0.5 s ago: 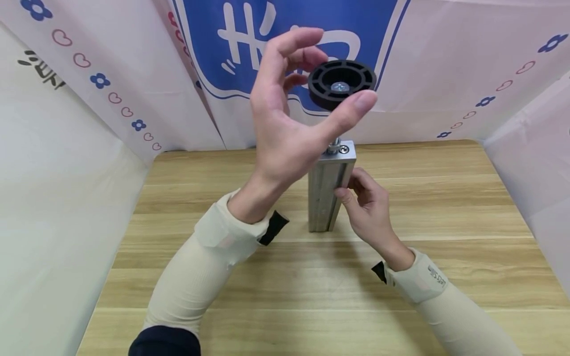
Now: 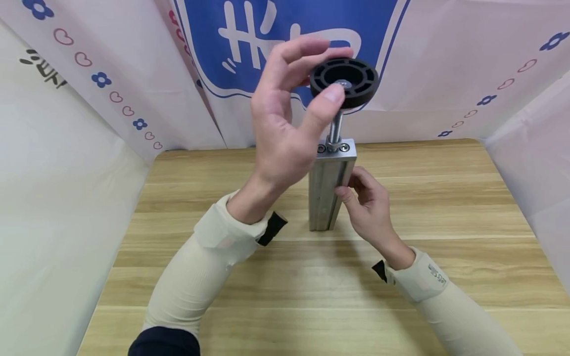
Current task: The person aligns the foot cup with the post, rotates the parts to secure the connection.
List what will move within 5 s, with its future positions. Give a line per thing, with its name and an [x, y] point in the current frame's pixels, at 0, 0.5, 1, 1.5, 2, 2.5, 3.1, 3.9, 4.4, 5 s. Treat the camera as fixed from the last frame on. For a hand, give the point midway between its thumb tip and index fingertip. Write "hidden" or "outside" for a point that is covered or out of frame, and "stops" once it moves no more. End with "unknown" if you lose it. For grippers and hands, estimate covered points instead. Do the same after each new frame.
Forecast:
left hand: [323, 70] [332, 72] [335, 72] [322, 72] [332, 70] [323, 68] [316, 65] [325, 72] [315, 71] [327, 70]

